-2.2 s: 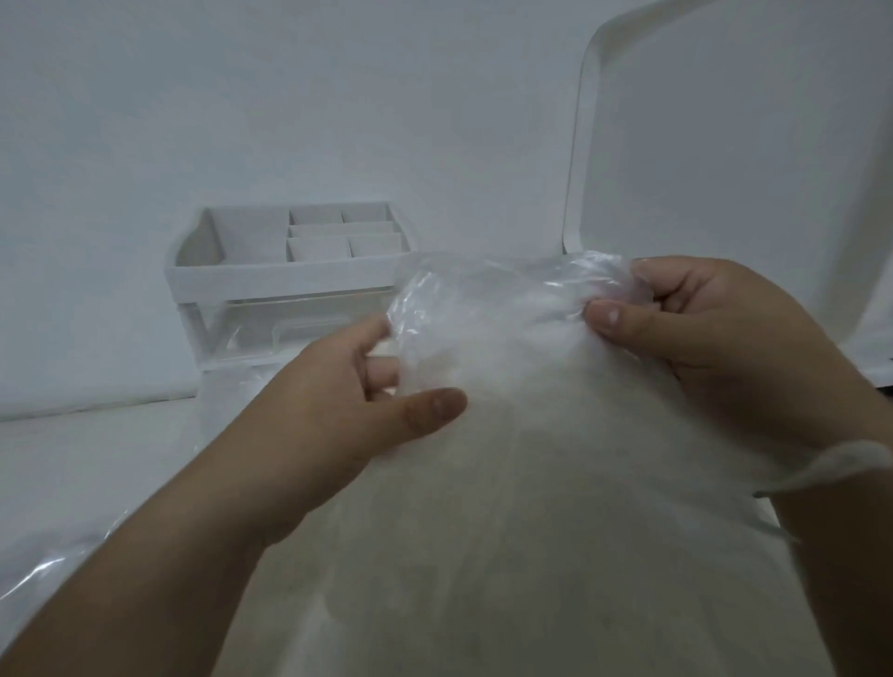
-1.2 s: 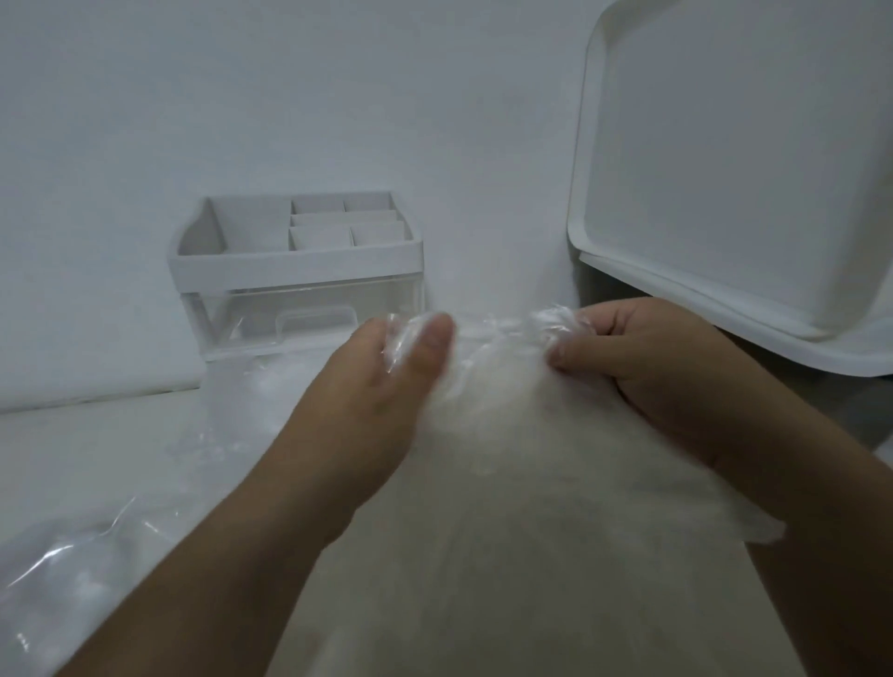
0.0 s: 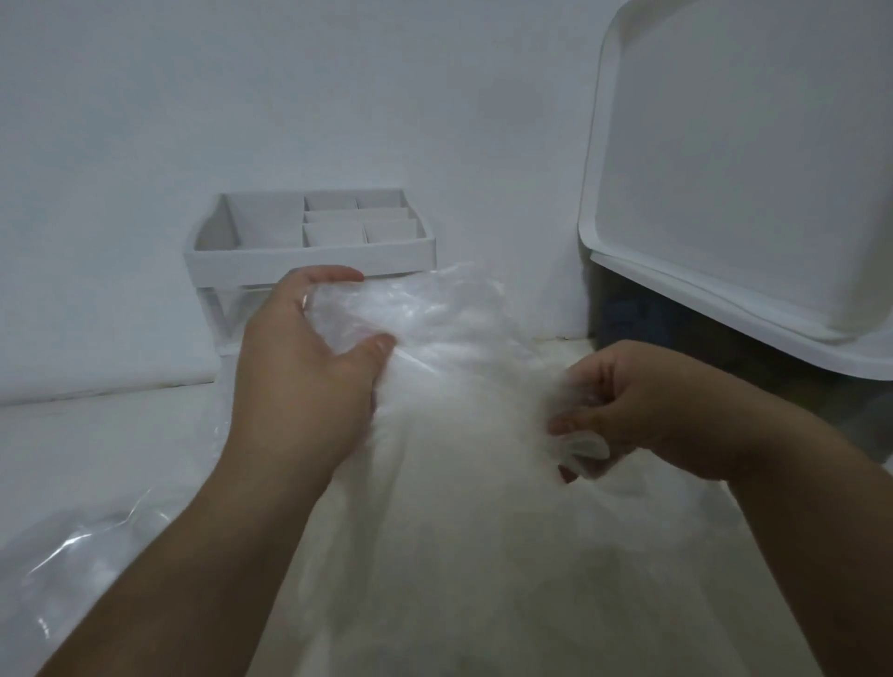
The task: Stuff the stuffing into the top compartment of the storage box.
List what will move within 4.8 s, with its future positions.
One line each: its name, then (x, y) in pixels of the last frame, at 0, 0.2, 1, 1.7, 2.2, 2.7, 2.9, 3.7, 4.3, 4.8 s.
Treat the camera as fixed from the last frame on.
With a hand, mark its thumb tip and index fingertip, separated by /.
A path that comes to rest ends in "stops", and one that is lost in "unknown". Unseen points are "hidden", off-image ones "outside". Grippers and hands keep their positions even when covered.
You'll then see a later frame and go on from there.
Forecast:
clear plastic glove: (467, 412) (472, 419) (513, 491) (440, 252) (293, 348) (289, 360) (289, 367) (325, 387) (344, 386) (346, 389)
left hand: (394, 331)/(370, 272) (409, 324)/(381, 250) (538, 444)/(517, 282) (326, 139)/(311, 177) (234, 369)/(248, 366) (252, 372)/(260, 370) (241, 369)/(251, 366) (296, 423)/(345, 356) (324, 423)/(327, 373) (304, 407)/(322, 351)
right hand: (545, 434)/(551, 450) (577, 447)/(550, 407) (504, 376)/(499, 392) (559, 159)/(565, 112) (352, 368)/(346, 345) (341, 328)/(325, 333) (324, 403)/(317, 362) (354, 389)/(333, 375) (377, 414)/(355, 377) (434, 410)/(411, 354)

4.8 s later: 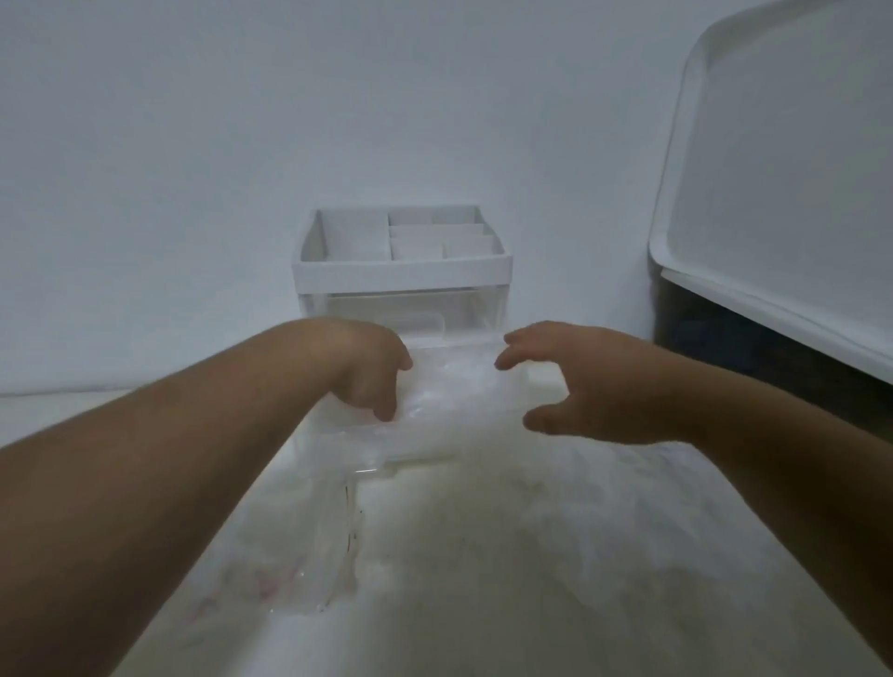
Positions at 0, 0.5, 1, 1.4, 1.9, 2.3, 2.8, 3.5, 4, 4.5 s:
clear plastic glove: hidden (671, 571) (671, 571) (671, 571) (682, 569) (686, 573) (690, 578) (630, 421) (612, 425) (655, 430)
left hand: (390, 408)/(403, 357) (616, 541)/(620, 529) (629, 490)/(605, 429) (637, 494)/(608, 414) (634, 477)/(636, 447) (649, 485)/(638, 447) (640, 484)/(647, 479) (554, 360)/(556, 366) (513, 323)/(534, 351) (527, 314)/(560, 368)
right hand: (515, 420)/(492, 365) (648, 544)/(631, 504) (664, 547)/(652, 519) (689, 513)/(691, 455) (684, 476)/(677, 447) (683, 473)/(675, 455) (665, 498)/(672, 440) (664, 395)/(647, 381) (716, 421)/(668, 387) (666, 346)/(679, 381)

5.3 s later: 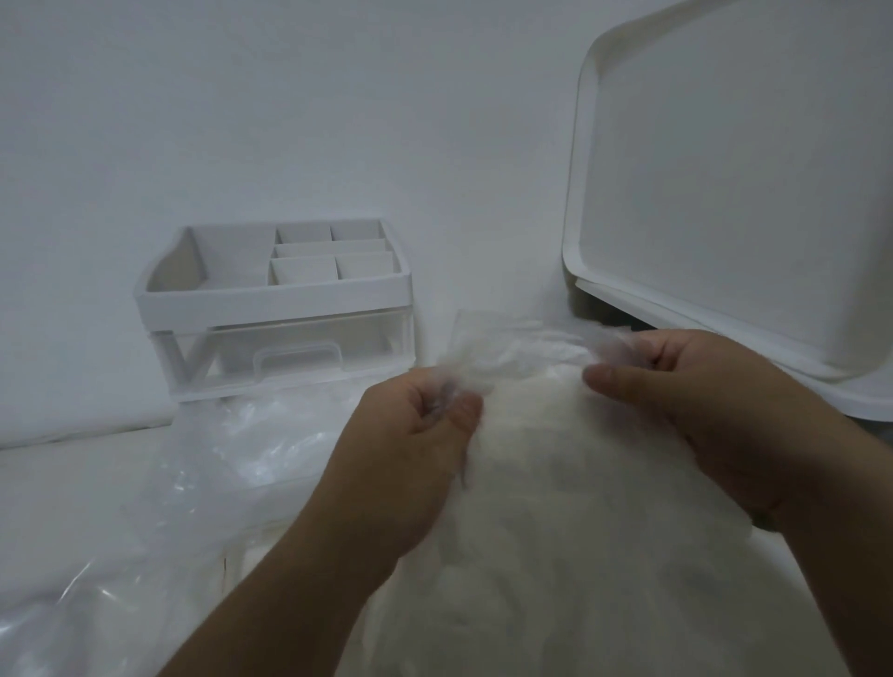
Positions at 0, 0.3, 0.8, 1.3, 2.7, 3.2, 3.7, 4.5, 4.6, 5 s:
clear plastic glove: (565, 482) (573, 482) (585, 470) (578, 474) (550, 499) (541, 509) (569, 466) (588, 545) (588, 557) (496, 468)
left hand: (474, 389)/(497, 407) (507, 402)/(475, 347) (483, 388)/(492, 388) (504, 396)/(481, 324) (525, 430)/(473, 411) (525, 436)/(455, 418) (530, 452)/(481, 398) (562, 413)/(533, 381) (561, 410)/(524, 426) (429, 325)/(399, 354)
right hand: (580, 388)/(570, 391) (576, 444)/(571, 419) (589, 392)/(584, 382) (565, 430)/(579, 407) (568, 405)/(560, 357) (554, 442)/(535, 374) (588, 402)/(586, 407) (563, 418)/(579, 427) (562, 431)/(577, 432) (577, 445)/(572, 403)

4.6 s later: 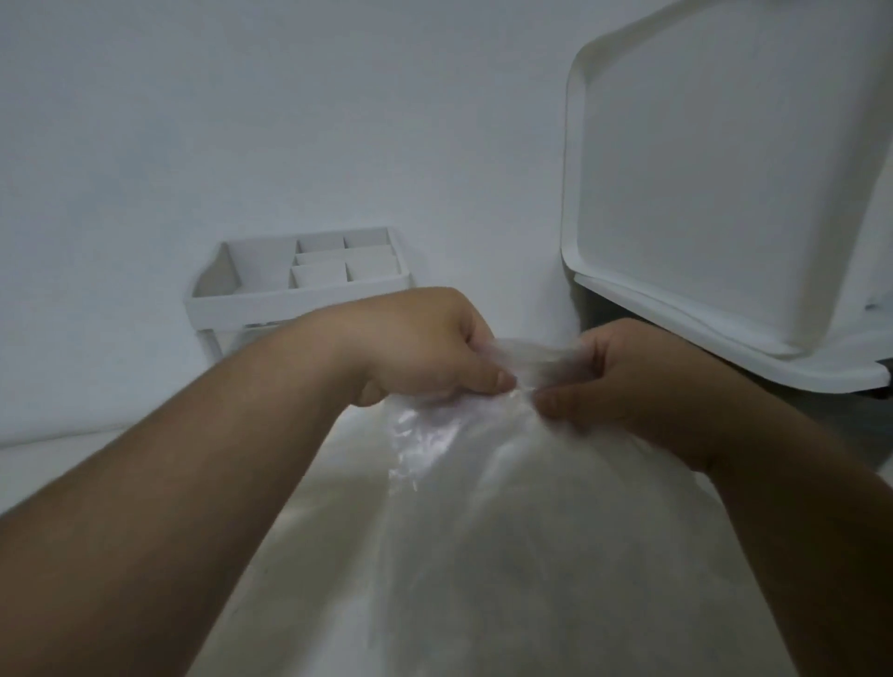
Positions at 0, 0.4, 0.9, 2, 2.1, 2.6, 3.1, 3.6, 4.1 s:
clear plastic glove: (530, 496) (448, 428) (261, 373) (285, 399) (285, 406) (307, 416) (321, 412) (309, 430) (309, 430)
left hand: (523, 384)/(492, 399) (410, 316)/(384, 339) (248, 363)/(246, 373) (280, 416)/(294, 409) (306, 431)/(312, 408) (278, 476)/(341, 412) (266, 475)/(322, 398) (275, 410)/(327, 371) (521, 531)/(500, 477)
right hand: (525, 402)/(537, 403) (540, 415)/(539, 381) (337, 384)/(326, 375) (311, 444)/(300, 423) (316, 442)/(306, 420) (361, 415)/(360, 408) (336, 432)/(360, 432) (405, 409)/(393, 387) (540, 556)/(538, 506)

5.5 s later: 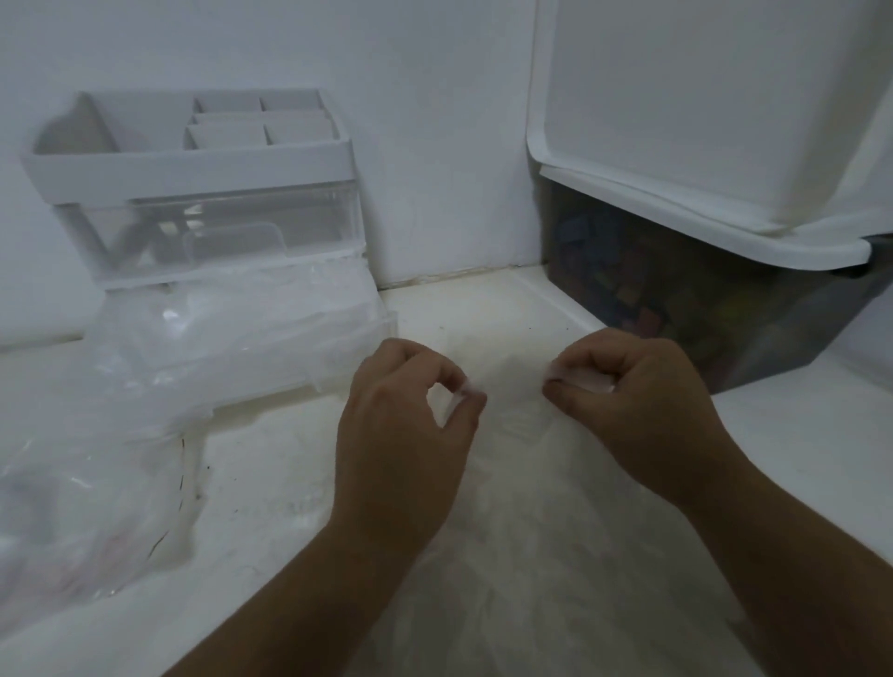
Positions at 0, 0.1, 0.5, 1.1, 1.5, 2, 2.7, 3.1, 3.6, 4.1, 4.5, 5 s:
clear plastic glove: (523, 489) (516, 488) (506, 470) (514, 447) (515, 451) (518, 450) (530, 427) (555, 428) (533, 426) (544, 449) (556, 446) (523, 397)
left hand: (482, 392)/(465, 384) (466, 377)/(457, 380) (448, 345)/(443, 351) (465, 283)/(440, 305) (404, 345)/(438, 344) (432, 306)/(449, 323) (420, 290)/(436, 302) (491, 348)/(501, 362) (436, 313)/(449, 302) (469, 330)/(494, 314) (465, 309)/(494, 302) (421, 269)/(444, 261)
right hand: (542, 382)/(544, 368) (543, 378)/(547, 365) (530, 373)/(555, 308) (567, 346)/(577, 357) (580, 355)/(590, 355) (568, 368)/(588, 359) (612, 325)/(607, 333) (625, 314)/(602, 320) (607, 324)/(592, 333) (580, 355)/(573, 355) (647, 296)/(617, 361) (583, 295)/(598, 298)

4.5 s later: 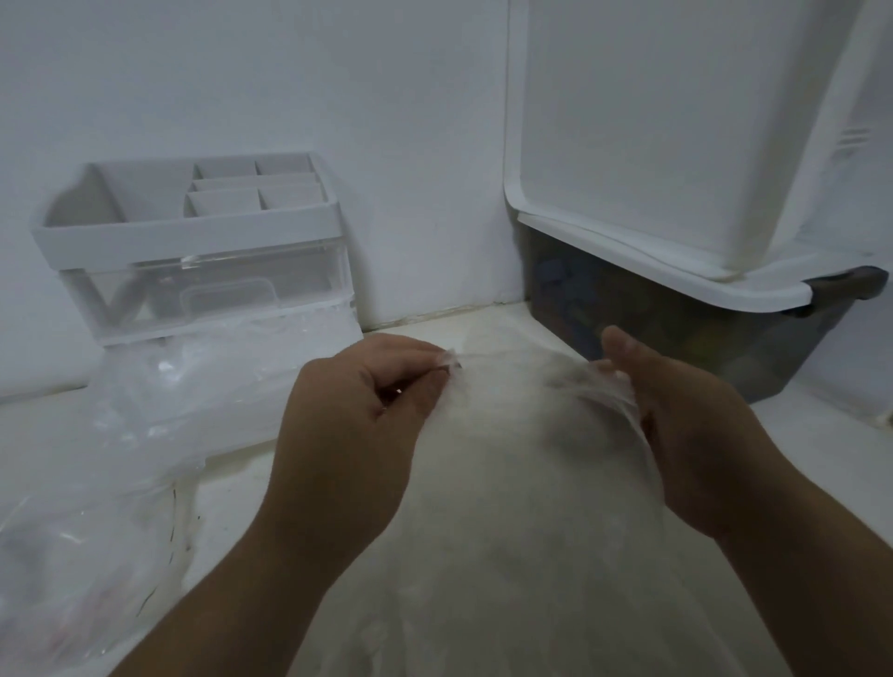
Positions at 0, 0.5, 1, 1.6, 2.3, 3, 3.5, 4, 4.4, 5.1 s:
clear plastic glove: (530, 489) (498, 444) (478, 396) (501, 374) (463, 388) (494, 382) (516, 381) (506, 382) (485, 398) (454, 395)
left hand: (444, 361)/(469, 355) (402, 326)/(422, 320) (396, 277)/(410, 281) (426, 322)/(426, 331) (343, 282)/(357, 278) (388, 306)/(412, 310) (392, 307)/(422, 310) (411, 329)/(445, 330) (381, 314)/(418, 299) (317, 271)/(312, 221)
right hand: (606, 347)/(584, 406) (552, 344)/(564, 348) (520, 215)/(487, 285) (526, 250)/(521, 277) (476, 306)/(504, 307) (510, 260)/(540, 293) (524, 267)/(543, 304) (498, 286)/(559, 300) (505, 300)/(516, 322) (523, 271)/(525, 269)

